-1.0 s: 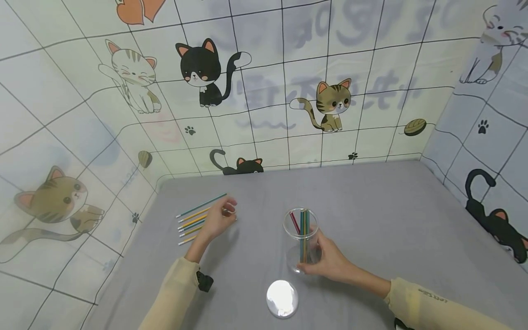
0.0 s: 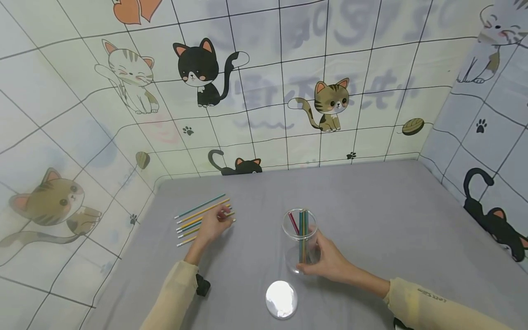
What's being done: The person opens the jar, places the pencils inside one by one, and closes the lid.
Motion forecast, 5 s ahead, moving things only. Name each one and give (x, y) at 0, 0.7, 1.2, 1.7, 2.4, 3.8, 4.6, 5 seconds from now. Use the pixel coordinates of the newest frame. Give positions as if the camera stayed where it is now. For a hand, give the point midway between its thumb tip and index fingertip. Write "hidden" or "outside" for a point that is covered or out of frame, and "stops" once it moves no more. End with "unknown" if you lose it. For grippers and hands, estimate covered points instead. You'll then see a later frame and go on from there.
yellow pencil: (205, 233) (205, 233) (205, 233) (206, 233) (206, 234) (220, 226) (236, 214) (246, 210)
left hand: (234, 218) (235, 219) (234, 223) (233, 224) (232, 220) (245, 203) (257, 188) (267, 182)

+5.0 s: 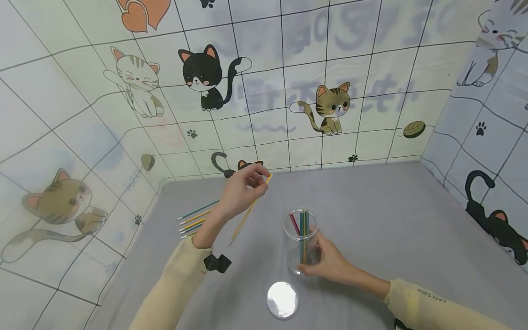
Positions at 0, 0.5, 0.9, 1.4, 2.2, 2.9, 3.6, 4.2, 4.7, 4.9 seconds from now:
yellow pencil: (251, 210) (268, 199) (281, 192) (297, 185) (304, 188) (298, 203) (299, 217) (299, 240) stops
left hand: (270, 182) (283, 169) (293, 158) (309, 151) (315, 156) (309, 173) (304, 184) (305, 184) (293, 185) (288, 187)

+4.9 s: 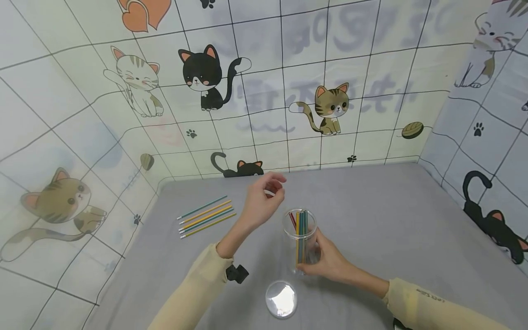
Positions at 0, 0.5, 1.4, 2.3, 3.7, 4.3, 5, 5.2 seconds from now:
left hand: (287, 186) (269, 194) (241, 207) (233, 209) (235, 213) stops

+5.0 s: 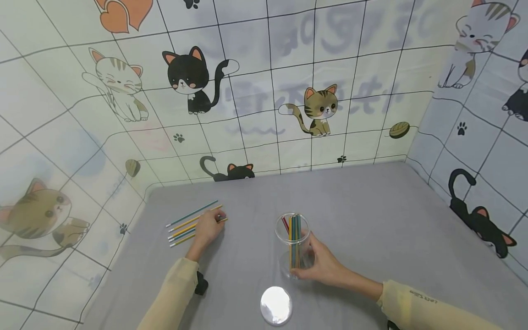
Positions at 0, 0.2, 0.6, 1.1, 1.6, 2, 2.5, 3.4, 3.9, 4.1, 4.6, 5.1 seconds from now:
olive-yellow pencil: (199, 233) (199, 233) (199, 237) (203, 239) (213, 234) (226, 225) (240, 219) (261, 202) (275, 194) (282, 191) (295, 187) (294, 197)
left hand: (227, 221) (227, 221) (226, 222) (225, 219) (234, 209) (245, 197) (257, 188) (278, 167) (291, 158) (298, 154) (311, 152) (309, 163)

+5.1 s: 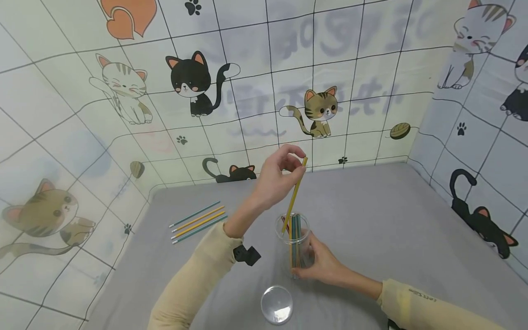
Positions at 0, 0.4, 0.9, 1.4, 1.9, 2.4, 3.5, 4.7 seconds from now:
olive-yellow pencil: (294, 197) (291, 204) (291, 210) (292, 222) (289, 241) stops
left hand: (308, 163) (301, 173) (299, 183) (299, 191) (300, 193) (285, 193) (255, 200) (230, 205)

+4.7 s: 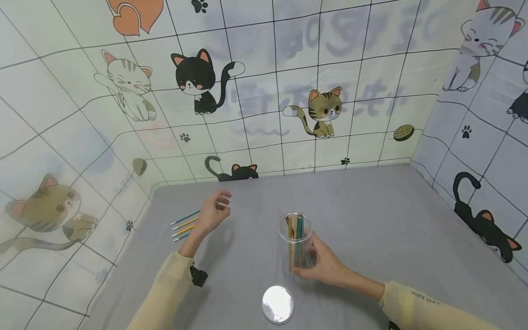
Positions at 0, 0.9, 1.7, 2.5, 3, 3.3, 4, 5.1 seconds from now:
teal pencil: (201, 228) (201, 228) (201, 228) (201, 228) (202, 228) (202, 228) (204, 232) (234, 221)
left hand: (233, 203) (226, 208) (227, 212) (227, 216) (227, 218) (227, 219) (225, 214) (252, 192)

